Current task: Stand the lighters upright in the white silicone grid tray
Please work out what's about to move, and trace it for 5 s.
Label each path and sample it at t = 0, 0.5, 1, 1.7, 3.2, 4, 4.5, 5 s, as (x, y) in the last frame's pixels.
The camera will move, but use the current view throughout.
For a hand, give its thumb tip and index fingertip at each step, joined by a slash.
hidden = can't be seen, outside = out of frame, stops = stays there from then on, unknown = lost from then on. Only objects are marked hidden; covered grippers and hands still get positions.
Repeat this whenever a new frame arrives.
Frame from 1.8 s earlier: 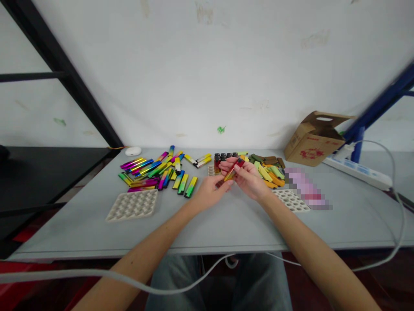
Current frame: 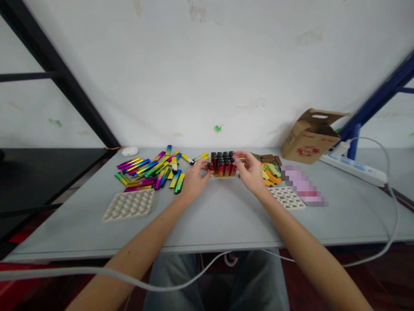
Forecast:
green and gold lighter: (186, 185) (186, 185) (186, 185) (186, 185) (227, 168) (240, 162) (232, 166) (226, 172)
left hand: (211, 172)/(210, 162) (208, 169)/(210, 160) (203, 167)/(206, 156) (190, 171)/(195, 165) (221, 176)/(223, 177) (226, 182)/(221, 182) (227, 183)/(223, 183) (228, 187)/(225, 191)
right hand: (235, 158)/(234, 155) (236, 158)/(234, 154) (235, 163)/(236, 153) (229, 172)/(233, 151) (223, 174)/(219, 168) (245, 151)/(234, 159) (235, 160)/(225, 164) (232, 161)/(218, 166)

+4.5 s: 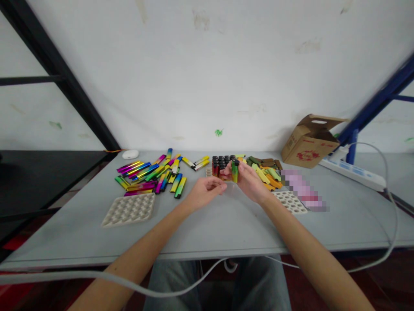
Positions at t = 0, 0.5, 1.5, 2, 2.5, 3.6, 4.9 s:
green and gold lighter: (235, 171) (229, 176) (253, 165) (245, 168) (242, 175) (242, 175) (245, 172)
left hand: (229, 188)/(225, 188) (230, 192)/(227, 195) (205, 177)/(207, 178) (204, 176)/(207, 175) (208, 185)/(212, 179) stops
right hand: (238, 165)/(228, 169) (235, 166)/(220, 170) (258, 151)/(256, 170) (249, 156)/(248, 175) (243, 160)/(244, 179) (242, 165)/(241, 181) (246, 161)/(244, 176)

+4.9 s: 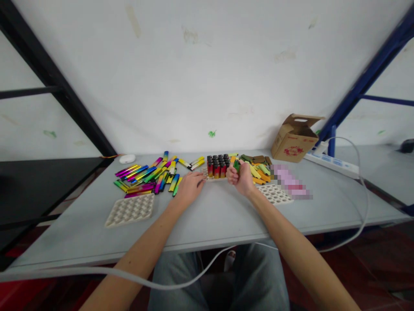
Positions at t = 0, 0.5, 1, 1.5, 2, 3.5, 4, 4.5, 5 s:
green and gold lighter: (237, 168) (232, 170) (230, 170) (223, 171) (204, 170) (211, 171) stops
left hand: (204, 180)/(207, 178) (203, 181)/(207, 178) (203, 181)/(207, 179) (216, 185)/(216, 180) (207, 175)/(207, 172) (209, 175)/(210, 174) (209, 175)/(209, 177) (209, 178)/(205, 171) (205, 180)/(203, 180)
right hand: (237, 158)/(236, 172) (232, 162)/(232, 175) (229, 161)/(231, 175) (221, 170)/(218, 168) (223, 165)/(218, 165) (235, 163)/(233, 159) (227, 166)/(229, 160) (227, 166)/(229, 159) (227, 180)/(229, 164)

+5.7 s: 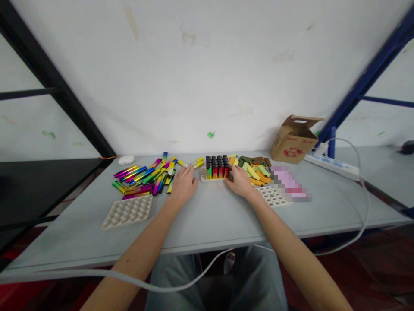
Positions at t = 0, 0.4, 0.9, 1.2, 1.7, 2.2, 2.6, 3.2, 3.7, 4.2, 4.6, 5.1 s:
silver and gold lighter: (197, 165) (195, 173) (189, 169) (206, 175) (225, 169) (238, 165) (230, 170) (226, 169) (230, 171) (230, 170) (234, 169) (235, 168)
left hand: (195, 178)/(195, 168) (195, 177)/(194, 170) (191, 171)/(191, 162) (203, 177)/(209, 173) (201, 175)/(202, 162) (200, 175)/(205, 171) (201, 174)/(205, 171) (200, 174)/(205, 172) (201, 175)/(205, 174) stops
right hand: (225, 179)/(228, 167) (224, 179)/(226, 171) (225, 171)/(233, 156) (216, 181)/(211, 170) (220, 173)/(220, 172) (238, 161)/(237, 168) (231, 161)/(228, 161) (231, 162)/(219, 163) (228, 166)/(228, 168) (228, 167)/(226, 167) (236, 157)/(235, 175) (235, 161)/(236, 174)

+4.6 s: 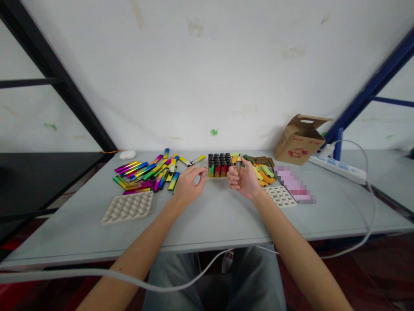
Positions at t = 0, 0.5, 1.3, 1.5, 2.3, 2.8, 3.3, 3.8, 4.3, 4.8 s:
silver and gold lighter: (238, 168) (239, 167) (235, 170) (236, 170) (235, 170) (224, 174) (213, 176) (194, 161) (203, 160) (205, 162)
left hand: (204, 174)/(208, 173) (204, 174)/(208, 174) (204, 174)/(208, 174) (204, 174)/(208, 174) (205, 174)/(209, 174) (210, 177)/(212, 176) (216, 182)/(217, 179) (197, 164)/(196, 163) (204, 165)/(205, 165) (198, 166)/(201, 158)
right hand: (240, 156)/(239, 174) (239, 160)/(240, 173) (234, 162)/(234, 175) (235, 159)/(236, 174) (234, 162)/(234, 175) (225, 170)/(223, 169) (217, 182)/(218, 174) (227, 165)/(227, 168) stops

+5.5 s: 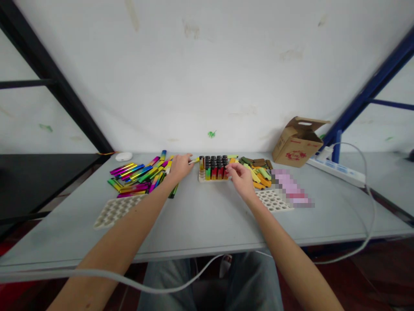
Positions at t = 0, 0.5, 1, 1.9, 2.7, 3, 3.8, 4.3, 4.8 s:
silver and gold lighter: (194, 161) (196, 160) (211, 177) (230, 175) (226, 178) (227, 174) (224, 182) (226, 176) (228, 174)
left hand: (193, 163)/(194, 157) (195, 162)/(191, 148) (207, 175)/(206, 157) (199, 177)/(200, 180) (177, 160)/(198, 170) (169, 158)/(194, 162) (175, 164)/(191, 168) (173, 162)/(190, 166) (183, 166)/(195, 170)
right hand: (228, 168)/(226, 169) (222, 174)/(222, 165) (213, 180)/(216, 179) (241, 160)/(220, 164) (229, 165)/(225, 168) (231, 163)/(225, 163) (225, 167)/(223, 174) (233, 164)/(228, 164) (236, 158)/(233, 177)

